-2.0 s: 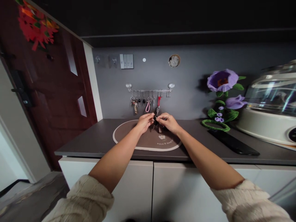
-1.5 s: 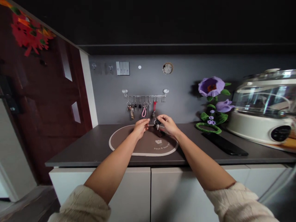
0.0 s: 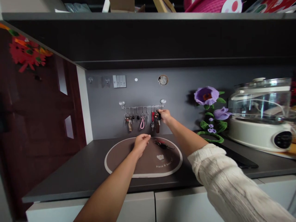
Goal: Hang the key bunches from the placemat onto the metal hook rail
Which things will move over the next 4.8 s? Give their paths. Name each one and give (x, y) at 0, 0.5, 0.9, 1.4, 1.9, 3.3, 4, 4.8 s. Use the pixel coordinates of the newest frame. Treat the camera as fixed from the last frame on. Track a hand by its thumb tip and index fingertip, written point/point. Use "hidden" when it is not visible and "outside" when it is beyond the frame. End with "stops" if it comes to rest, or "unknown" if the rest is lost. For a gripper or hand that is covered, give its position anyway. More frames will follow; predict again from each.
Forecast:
bunch of silver and black keys: (162, 146) (162, 146) (162, 146) (162, 146) (162, 146) (156, 144) (157, 143) (156, 138)
left hand: (152, 135)/(150, 137) (151, 135)/(150, 137) (151, 134)/(150, 137) (150, 135)/(149, 136) (151, 137)/(150, 139) (153, 141)/(153, 140) (156, 139)/(155, 140) (155, 134)/(154, 134)
right hand: (158, 110)/(158, 111) (157, 110)/(156, 111) (157, 112)/(157, 113) (157, 114)/(157, 115) (159, 126)/(158, 126) (157, 140)/(158, 141) (157, 136)/(156, 138) (159, 134)/(159, 135)

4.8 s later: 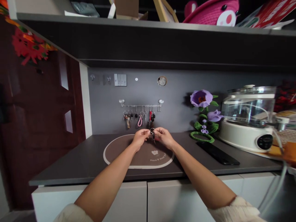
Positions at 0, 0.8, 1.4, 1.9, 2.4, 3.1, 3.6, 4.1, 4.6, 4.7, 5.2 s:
bunch of silver and black keys: (152, 134) (157, 117) stops
left hand: (151, 132)/(150, 131) (151, 134)/(150, 136) (151, 134)/(150, 135) (151, 134)/(150, 136) (151, 134)/(150, 136) (149, 134)/(148, 135) (146, 137)/(147, 137) (146, 139)/(147, 138) (146, 138)/(147, 137) (146, 137)/(148, 137) (148, 133)/(148, 133)
right hand: (154, 131)/(155, 132) (160, 112)/(160, 112) (158, 112)/(157, 112) (157, 114)/(157, 113) unknown

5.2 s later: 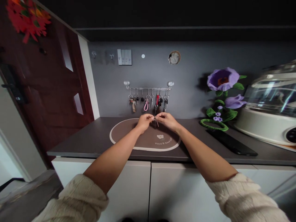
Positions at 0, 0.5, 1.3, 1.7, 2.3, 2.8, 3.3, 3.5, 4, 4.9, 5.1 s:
small key bunch with red tag: (156, 121) (157, 118) (174, 98) (172, 97) (171, 99) (169, 100) stops
key bunch with bronze ornament: (134, 105) (134, 105) (134, 105) (134, 105) (134, 105) (134, 105) (134, 105) (134, 105) (134, 105) (136, 100) (136, 99)
left hand: (154, 118)/(155, 118) (156, 117)/(155, 116) (154, 118)/(154, 119) (154, 118)/(154, 120) (154, 118)/(154, 120) (154, 118)/(154, 120) (150, 123)/(141, 102) (144, 135)/(133, 109) (138, 131)/(129, 108) (144, 100)/(134, 98) (142, 98)/(135, 98)
right hand: (156, 118)/(156, 118) (159, 116)/(158, 116) (173, 97)/(173, 98) (171, 96)/(171, 96) (170, 98)/(171, 99) (173, 102)/(173, 102) (160, 119)/(171, 103) (159, 132)/(172, 110) (161, 128)/(170, 107) (155, 100)/(171, 97) (160, 100)/(170, 97)

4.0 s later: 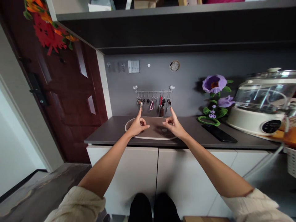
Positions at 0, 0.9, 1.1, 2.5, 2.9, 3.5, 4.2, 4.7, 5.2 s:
key bunch with brown leather strap: (162, 107) (164, 103) (165, 103) (170, 127) stops
bunch of silver and black keys: (167, 104) (167, 101) (167, 100) (162, 122) stops
key bunch with bronze ornament: (141, 104) (143, 101) (143, 101) hidden hidden (134, 123) stops
key bunch with pink loop: (152, 105) (152, 105) (152, 105) (152, 105) (156, 102) (153, 96) (150, 126) stops
key bunch with red strap: (161, 101) (162, 100) (163, 99) (160, 121) stops
small bunch of silver keys: (138, 102) (140, 100) (141, 100) hidden (140, 121) (140, 121) (140, 121) hidden hidden
small key with black fob: (144, 101) (146, 101) (146, 101) (142, 122) stops
small key with black fob: (148, 101) (148, 101) (149, 100) (146, 123) stops
left hand: (149, 125)/(140, 109) (150, 102)/(142, 100) (148, 100)/(143, 100) (143, 119)/(137, 122) (140, 118)/(135, 121) (139, 117)/(137, 123) (142, 106)/(138, 111) (136, 106)/(134, 117) (136, 105)/(134, 110)
right hand: (165, 123)/(172, 108) (160, 101)/(172, 99) (163, 101)/(172, 98) (155, 113)/(159, 111) (152, 103)/(157, 102) (155, 95)/(154, 96) (152, 106)/(155, 111) (163, 106)/(163, 117) (146, 105)/(146, 109)

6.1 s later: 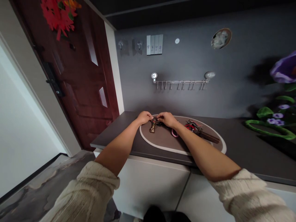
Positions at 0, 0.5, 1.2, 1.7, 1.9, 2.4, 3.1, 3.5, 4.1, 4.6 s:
key bunch with bronze ornament: (153, 126) (153, 125) (159, 121) (161, 122) (160, 122) (159, 119) (160, 119) (161, 104) (155, 97) (156, 99)
left hand: (154, 118)/(153, 119) (153, 117)/(153, 118) (156, 114)/(155, 115) (155, 114)/(156, 114) (155, 112)/(155, 112) (154, 107)/(153, 108) (154, 106)/(155, 107) (150, 105)/(150, 110) stops
right hand: (158, 119)/(156, 119) (158, 119)/(156, 120) (159, 113)/(157, 113) (159, 112)/(156, 112) (159, 112)/(157, 111) (158, 110)/(157, 110) (160, 107)/(160, 109) (162, 94)/(162, 96) (158, 88)/(159, 88) (158, 90)/(158, 92)

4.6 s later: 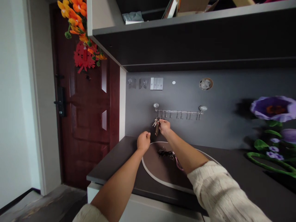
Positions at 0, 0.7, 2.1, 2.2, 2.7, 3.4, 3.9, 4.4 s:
small bunch of silver keys: (162, 152) (162, 152) (162, 151) (161, 151) (163, 140) (166, 142) (167, 144) (169, 139)
left hand: (150, 133)/(150, 137) (152, 136)/(153, 138) (160, 149)/(160, 152) (160, 148)/(159, 150) (162, 141)/(162, 140) (165, 143)/(164, 142) (165, 145)/(165, 145) (159, 141)/(159, 144)
right hand: (158, 118)/(159, 120) (160, 126)/(161, 126) (169, 147)/(166, 146) (169, 147)/(166, 146) (167, 141)/(166, 145) (168, 141)/(167, 141) (169, 139)/(168, 140) (171, 134)/(170, 135)

